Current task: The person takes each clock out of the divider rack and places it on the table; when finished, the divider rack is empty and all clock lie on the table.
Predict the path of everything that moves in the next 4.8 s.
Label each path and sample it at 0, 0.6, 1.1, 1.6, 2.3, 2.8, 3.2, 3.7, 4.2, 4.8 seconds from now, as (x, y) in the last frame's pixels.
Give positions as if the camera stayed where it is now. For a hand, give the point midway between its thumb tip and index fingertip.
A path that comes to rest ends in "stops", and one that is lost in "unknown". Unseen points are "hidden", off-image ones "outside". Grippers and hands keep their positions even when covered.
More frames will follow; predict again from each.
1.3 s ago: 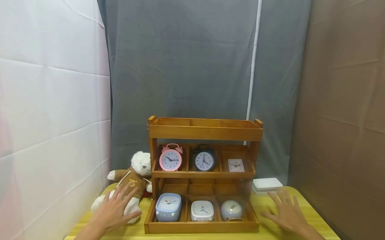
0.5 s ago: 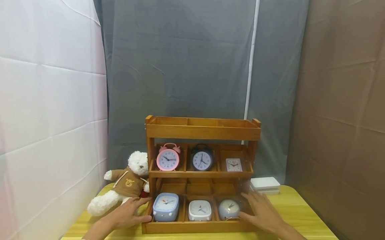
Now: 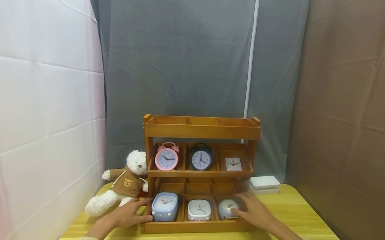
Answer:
round grey-blue clock: (228, 209) (227, 208) (227, 206) (232, 197) (255, 198) (261, 194) (260, 194) (255, 191) (256, 189) (258, 188)
right hand: (223, 201) (215, 207) (214, 204) (220, 195) (242, 196) (248, 193) (247, 193) (244, 191) (247, 189) (232, 188)

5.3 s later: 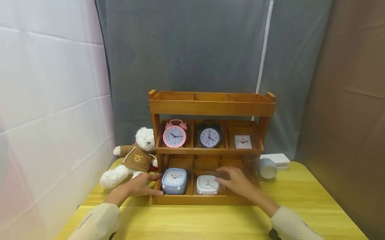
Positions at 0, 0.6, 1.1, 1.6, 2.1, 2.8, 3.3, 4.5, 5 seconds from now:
white rounded-square clock: (208, 185) (206, 185) (208, 185) (211, 184) (238, 179) (276, 182) (286, 187) (289, 176) (289, 176)
right hand: (207, 174) (197, 180) (197, 182) (203, 177) (229, 172) (268, 175) (277, 179) (280, 167) (275, 168)

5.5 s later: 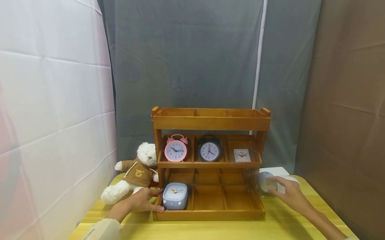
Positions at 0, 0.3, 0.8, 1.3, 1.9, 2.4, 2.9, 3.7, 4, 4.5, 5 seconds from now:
light blue rounded-square clock: (175, 196) (175, 196) (175, 196) (175, 196) (175, 196) (174, 197) (174, 197) (182, 195) (200, 192) (232, 188) (263, 187)
right hand: (258, 184) (241, 184) (214, 183) (193, 183) (175, 183) (169, 191) (168, 191) (175, 189) (193, 186) (224, 182) (255, 181)

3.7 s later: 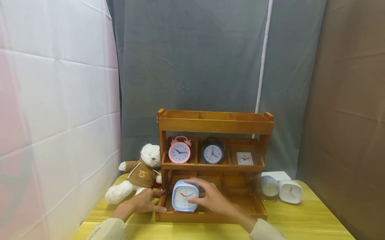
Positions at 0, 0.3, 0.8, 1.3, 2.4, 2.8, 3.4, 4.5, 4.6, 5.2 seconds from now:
light blue rounded-square clock: (185, 196) (204, 193) (235, 189) (265, 189) (276, 204) stops
right hand: (178, 190) (196, 187) (227, 184) (257, 184) (268, 202) (268, 200) (253, 161) (232, 155) stops

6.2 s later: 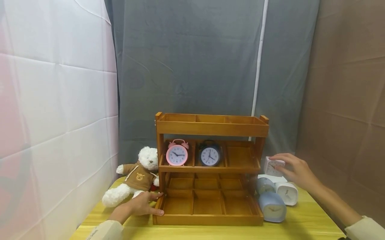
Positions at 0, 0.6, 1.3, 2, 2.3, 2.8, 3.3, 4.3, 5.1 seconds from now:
small pale pink square clock: (274, 167) (295, 193) (295, 209) (294, 211) stops
right hand: (263, 162) (283, 188) (282, 205) (282, 202) (278, 195) (259, 178) (233, 162) (202, 149) (208, 147)

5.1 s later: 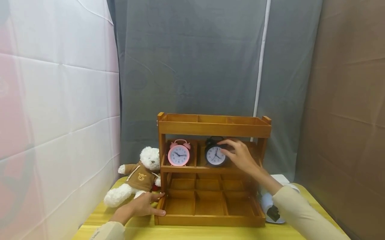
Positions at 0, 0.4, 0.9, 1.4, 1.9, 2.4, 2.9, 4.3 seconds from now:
black twin-bell alarm clock: (216, 154) (224, 158) (238, 163) (254, 169) (273, 177) (291, 190) (302, 213) (309, 227)
right hand: (210, 148) (218, 151) (234, 157) (250, 162) (268, 171) (286, 185) (297, 207) (305, 214)

